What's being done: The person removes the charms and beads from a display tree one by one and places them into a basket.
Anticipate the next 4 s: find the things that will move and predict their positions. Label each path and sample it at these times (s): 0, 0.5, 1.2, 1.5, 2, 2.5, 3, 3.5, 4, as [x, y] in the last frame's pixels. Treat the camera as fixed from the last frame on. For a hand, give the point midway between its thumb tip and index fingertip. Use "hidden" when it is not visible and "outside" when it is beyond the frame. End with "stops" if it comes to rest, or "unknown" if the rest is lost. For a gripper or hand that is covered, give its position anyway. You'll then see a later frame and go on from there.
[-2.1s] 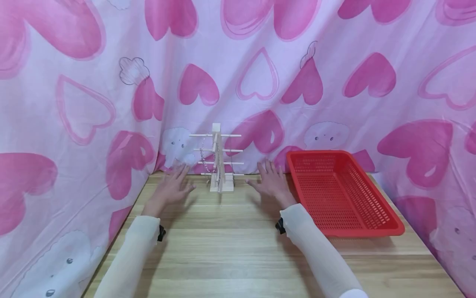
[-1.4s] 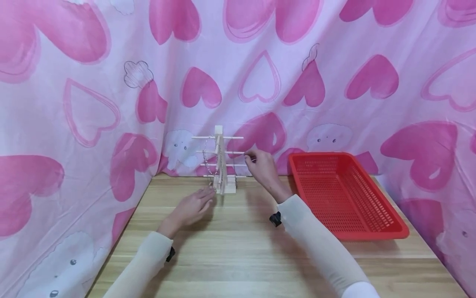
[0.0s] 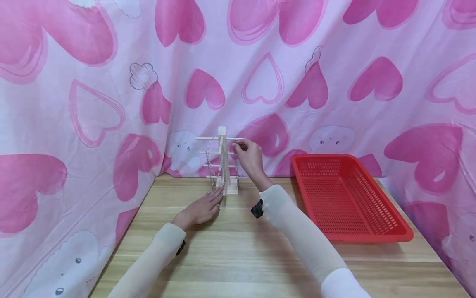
thin silver chain necklace with ring pendant: [236, 162] [237, 163] [244, 162] [249, 161] [255, 162] [263, 160] [275, 156] [287, 150] [304, 143]
right hand: [233, 144] [236, 143] [245, 137] [250, 136] [257, 134] [266, 131] [279, 126] [294, 118] [314, 111]

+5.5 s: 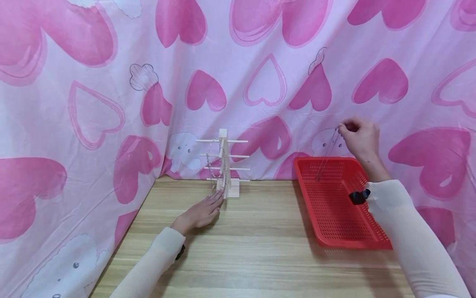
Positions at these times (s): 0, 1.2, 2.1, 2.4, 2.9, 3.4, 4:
thin silver chain necklace with ring pendant: [327, 155] [321, 176] [314, 186] stops
right hand: [344, 124] [331, 155] [315, 177] [315, 178] [314, 179] [311, 169] [294, 161]

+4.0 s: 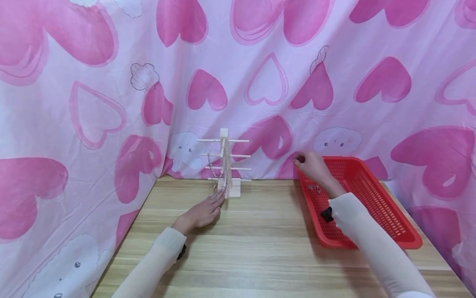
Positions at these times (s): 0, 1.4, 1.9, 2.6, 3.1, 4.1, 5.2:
thin silver chain necklace with small charm: [227, 174] [227, 174] [226, 175] [226, 176] [227, 177] [225, 180] [243, 174]
right hand: [296, 161] [227, 151] [224, 151] [225, 151] [224, 152] [222, 156] [244, 147]

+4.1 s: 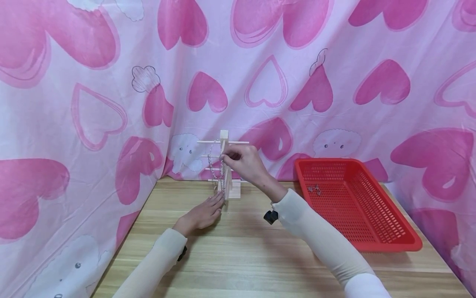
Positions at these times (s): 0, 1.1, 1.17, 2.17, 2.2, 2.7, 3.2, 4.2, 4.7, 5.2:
thin silver chain necklace with small charm: [225, 181] [243, 175] [247, 173] [301, 155] [302, 154] [316, 151] [332, 150] [347, 157] [349, 162] [345, 172]
right hand: [222, 157] [244, 148] [248, 147] [309, 125] [311, 124] [332, 119] [347, 118] [364, 129] [362, 138] [360, 149]

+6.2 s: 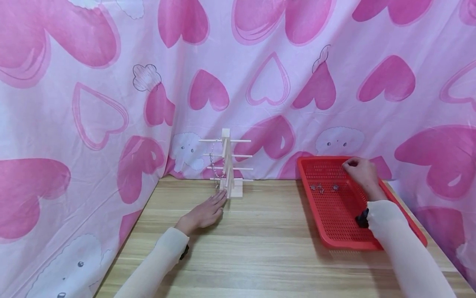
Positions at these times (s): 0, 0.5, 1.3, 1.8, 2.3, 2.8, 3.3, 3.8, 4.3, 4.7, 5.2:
right hand: [348, 164] [341, 174] [338, 182] [339, 182] [329, 169] [299, 164] [267, 171] [248, 181] [237, 194] [235, 201] [235, 202]

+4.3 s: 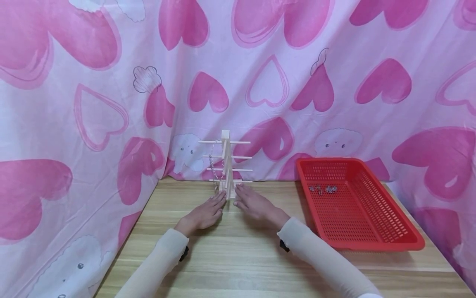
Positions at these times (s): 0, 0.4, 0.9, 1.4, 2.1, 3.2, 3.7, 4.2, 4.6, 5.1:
short silver charm bracelet: [213, 170] [213, 170] [213, 170] [213, 170] [212, 169] [210, 169] [202, 172] [202, 172] [202, 172] [210, 175]
left hand: [224, 204] [224, 205] [224, 204] [219, 194] [207, 160] [205, 159] [199, 158] [197, 159] [197, 158] [207, 158]

